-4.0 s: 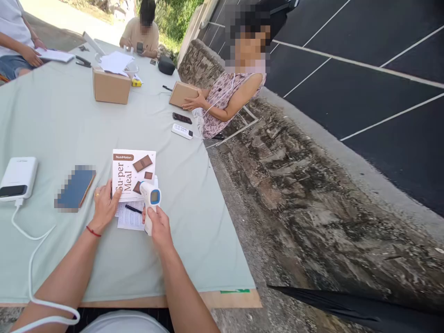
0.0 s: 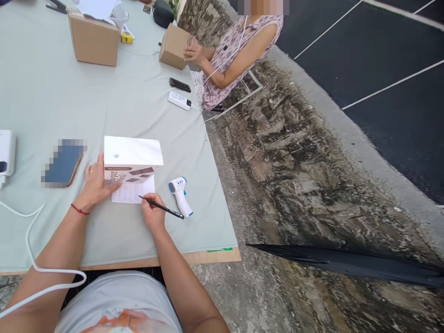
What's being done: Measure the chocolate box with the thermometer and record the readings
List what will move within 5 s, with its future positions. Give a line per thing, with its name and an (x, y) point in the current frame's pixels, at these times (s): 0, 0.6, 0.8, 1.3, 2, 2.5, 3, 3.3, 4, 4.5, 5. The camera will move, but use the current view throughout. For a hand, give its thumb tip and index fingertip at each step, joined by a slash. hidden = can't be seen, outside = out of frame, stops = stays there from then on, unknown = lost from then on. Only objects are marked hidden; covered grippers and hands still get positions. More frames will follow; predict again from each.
right hand: (144, 200)/(143, 199) (140, 205)/(140, 207) stops

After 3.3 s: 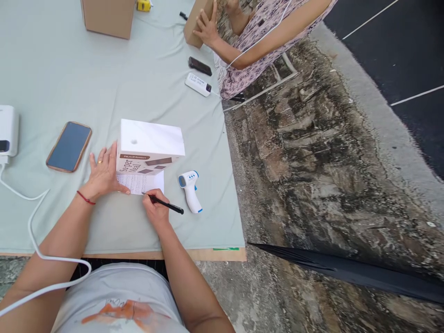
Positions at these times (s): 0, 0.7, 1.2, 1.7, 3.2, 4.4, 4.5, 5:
white Super Meal chocolate box: (151, 145) (151, 145) (151, 145) (151, 145) hidden (136, 135) stops
white and blue infrared thermometer: (191, 191) (191, 191) (191, 191) (191, 191) (191, 191) (149, 171) stops
black pen: (164, 203) (167, 203) (166, 202) (165, 203) (151, 208) stops
right hand: (146, 196)/(146, 199) (147, 197)/(147, 199) (146, 196)/(148, 199) (147, 196)/(148, 199) (174, 196)/(168, 182) (144, 170)/(140, 176) stops

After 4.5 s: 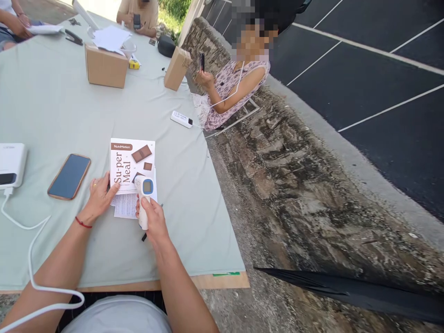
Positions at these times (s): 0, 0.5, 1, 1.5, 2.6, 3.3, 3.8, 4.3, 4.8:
white Super Meal chocolate box: (132, 165) (133, 165) (130, 162) (138, 165) (143, 164) stops
white and blue infrared thermometer: (144, 197) (143, 196) (173, 202) (182, 205) (186, 210) stops
black pen: (146, 235) (146, 235) (146, 235) (146, 235) (165, 227) stops
left hand: (119, 182)/(118, 182) (120, 182)/(119, 180) (119, 180)/(117, 174) (123, 187)/(110, 163) (132, 215)/(108, 173) stops
right hand: (141, 195)/(137, 202) (138, 197)/(137, 200) (159, 206)/(156, 200) (177, 208)/(182, 205) (148, 221)/(148, 224) stops

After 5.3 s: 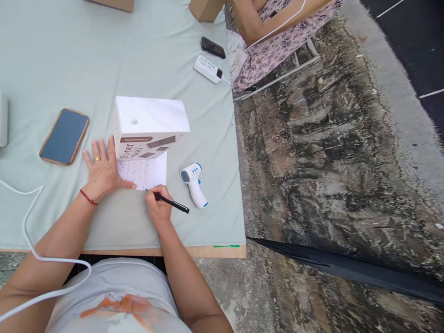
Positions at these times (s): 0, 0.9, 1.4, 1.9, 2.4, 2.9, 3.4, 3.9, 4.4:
white Super Meal chocolate box: (150, 126) (150, 126) (150, 126) (138, 125) (110, 81) (129, 83) stops
black pen: (169, 202) (171, 201) (175, 204) (156, 192) (143, 188) (145, 193) (146, 193) (158, 193) (191, 232)
handwritten paper sheets: (143, 171) (143, 171) (143, 171) (143, 171) (143, 171) (143, 171) (142, 158) (146, 165) (130, 204)
left hand: (136, 187)/(109, 139) (134, 187)/(109, 139) (134, 186)/(109, 138) (123, 156)/(103, 119) (107, 121)/(91, 100) (115, 109)/(110, 91) (129, 132)/(135, 128) (128, 130)/(133, 130) (122, 140)/(131, 141)
right hand: (151, 192)/(152, 196) (152, 192)/(153, 197) (159, 188)/(156, 191) (147, 180)/(151, 173) (132, 180)/(137, 174) (134, 181)/(138, 177) (141, 182)/(139, 176) (151, 179)/(158, 173) (156, 210)/(163, 207)

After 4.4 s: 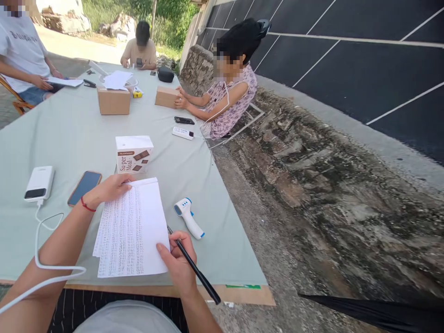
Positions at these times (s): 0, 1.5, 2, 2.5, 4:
white Super Meal chocolate box: (133, 154) hidden (130, 170) (135, 172) (136, 173)
white and blue infrared thermometer: (189, 216) (189, 216) (189, 216) (189, 216) (144, 199)
black pen: (194, 266) (152, 227) (151, 227) (142, 230) (132, 233)
right hand: (157, 241)/(165, 241) (156, 220)/(154, 215) (157, 221)/(154, 213) (155, 227)/(150, 224) (139, 198)/(139, 198)

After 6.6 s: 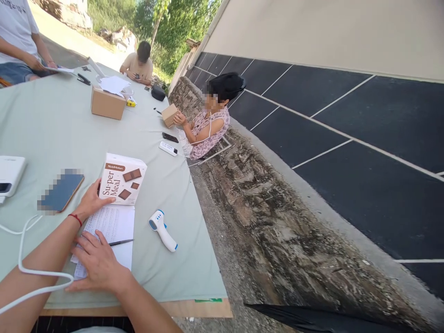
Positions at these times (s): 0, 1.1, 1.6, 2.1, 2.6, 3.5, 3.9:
black pen: (119, 242) (119, 242) (121, 242) (147, 216) (144, 217) stops
left hand: (117, 197)/(110, 182) (117, 199)/(110, 180) (118, 203)/(110, 181) (117, 211)/(109, 179) (116, 210)/(109, 179) stops
right hand: (64, 290)/(67, 251) (86, 277)/(88, 248) (139, 243)/(135, 245) (135, 212)/(136, 213) (133, 213)/(133, 215) stops

